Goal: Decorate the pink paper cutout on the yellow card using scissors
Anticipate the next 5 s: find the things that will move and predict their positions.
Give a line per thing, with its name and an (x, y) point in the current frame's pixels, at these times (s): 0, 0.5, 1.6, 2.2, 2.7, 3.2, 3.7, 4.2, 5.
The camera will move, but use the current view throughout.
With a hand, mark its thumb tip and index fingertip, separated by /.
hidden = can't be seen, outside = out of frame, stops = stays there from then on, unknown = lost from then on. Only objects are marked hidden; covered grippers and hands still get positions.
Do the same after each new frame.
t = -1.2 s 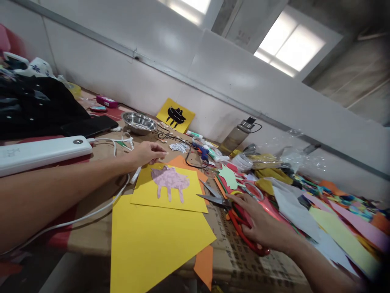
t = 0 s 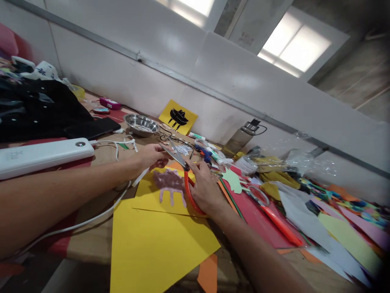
red and yellow handled scissors: (188, 174) (185, 174) (232, 204) stops
left hand: (177, 155)/(174, 155) (173, 158)/(173, 157) (171, 156)/(169, 159) stops
right hand: (184, 177)/(183, 160) (181, 176)/(181, 160) (235, 209)/(226, 193) (216, 187)/(213, 187) (213, 177)/(210, 177) (180, 172)/(176, 173) (176, 174)/(173, 175) (180, 171)/(175, 168) (177, 173)/(174, 176)

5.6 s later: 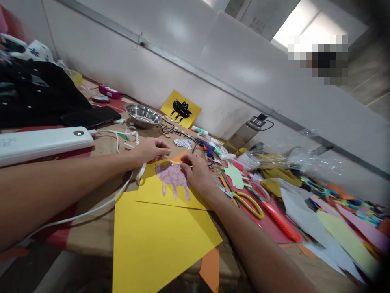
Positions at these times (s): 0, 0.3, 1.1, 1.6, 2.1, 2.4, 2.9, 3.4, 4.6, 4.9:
small white strip: (170, 152) (171, 157) (172, 160) (172, 161) (172, 160) (176, 157) (177, 160) (175, 157) (178, 159) (172, 159)
left hand: (173, 151)/(170, 154) (173, 158)/(171, 159) (171, 161)/(171, 163) (171, 161)/(170, 162) (172, 161)/(170, 164) (176, 156)/(174, 158) (179, 160)/(176, 159) (178, 162)/(178, 155) (187, 147)/(180, 144) (183, 140)/(180, 147)

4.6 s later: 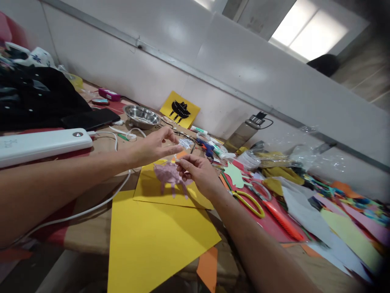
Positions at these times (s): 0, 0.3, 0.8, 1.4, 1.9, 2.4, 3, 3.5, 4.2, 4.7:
red and yellow handled scissors: (236, 196) (236, 196) (236, 196) (236, 196) (232, 198) (240, 202) (211, 171) (199, 169) (197, 167) (196, 167)
small white strip: (174, 158) (168, 158) (180, 157) (175, 151) (173, 153) (173, 147) (175, 141) (177, 144) stops
left hand: (183, 146)/(177, 143) (179, 139)/(177, 146) (178, 160)/(178, 161) (175, 154)/(172, 155) (174, 157)/(170, 158) (174, 151)/(172, 150) (177, 142)/(173, 143) (178, 146)/(176, 147) stops
right hand: (178, 159)/(178, 165) (180, 159)/(179, 165) (184, 156)/(183, 161) (192, 153)/(185, 155) (237, 201)/(228, 191) (242, 209)/(236, 188) (199, 178)/(196, 166) (189, 174)/(186, 168) (190, 167)/(185, 172) unknown

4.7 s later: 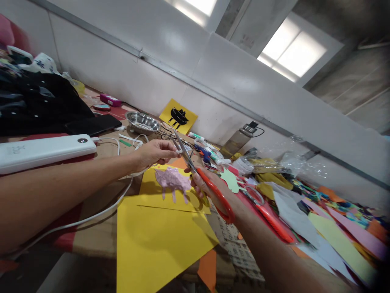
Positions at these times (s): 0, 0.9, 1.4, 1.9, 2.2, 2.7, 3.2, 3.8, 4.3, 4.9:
red and yellow handled scissors: (199, 174) (197, 174) (199, 181) (214, 188) (215, 193) stops
small white strip: (179, 153) (179, 154) (177, 162) (174, 159) (172, 158) stops
left hand: (180, 155)/(177, 156) (178, 155)/(173, 155) (178, 161)/(173, 163) (175, 160)/(170, 159) (174, 158)/(169, 158) (173, 157)/(169, 157) (172, 156)/(168, 157) stops

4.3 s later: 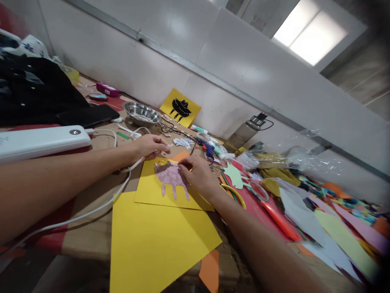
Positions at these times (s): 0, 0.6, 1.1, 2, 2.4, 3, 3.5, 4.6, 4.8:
red and yellow handled scissors: (222, 190) (222, 190) (222, 190) (222, 190) (222, 190) (222, 190) (222, 190) (229, 183) (221, 172)
small white strip: (169, 151) (169, 150) (164, 143) (165, 145) (165, 145) (165, 145) (166, 146) (171, 144) (174, 146)
left hand: (171, 149)/(168, 150) (171, 149)/(168, 151) (164, 143)/(163, 144) (166, 146)/(164, 146) (166, 146)/(164, 146) (166, 146)/(164, 146) (168, 147)/(166, 148) (171, 146)/(169, 146) (173, 147)/(170, 146)
right hand: (183, 166)/(178, 168) (182, 165)/(178, 166) (175, 165)/(171, 166) (169, 166)/(167, 168) (171, 163)/(169, 165) (169, 168)/(165, 170) (173, 167)/(166, 165) (228, 195)/(227, 174) (221, 184)/(219, 157)

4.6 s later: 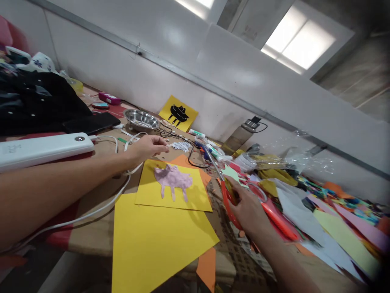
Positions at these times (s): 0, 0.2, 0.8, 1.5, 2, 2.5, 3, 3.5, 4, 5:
red and yellow handled scissors: (224, 183) (215, 173) (191, 172) (191, 172) (191, 177) (220, 191) (220, 194) stops
left hand: (169, 150)/(167, 149) (171, 150)/(168, 150) (175, 152)/(171, 151) (175, 158)/(175, 158) (173, 159)/(174, 160) unknown
right hand: (225, 196)/(224, 175) (217, 185)/(214, 159) (185, 182)/(187, 163) (184, 181)/(185, 164) (185, 184)/(187, 167) (219, 197)/(217, 183) (207, 178)/(204, 177) (207, 176)/(205, 178) (207, 178)/(205, 181) (182, 171)/(179, 173)

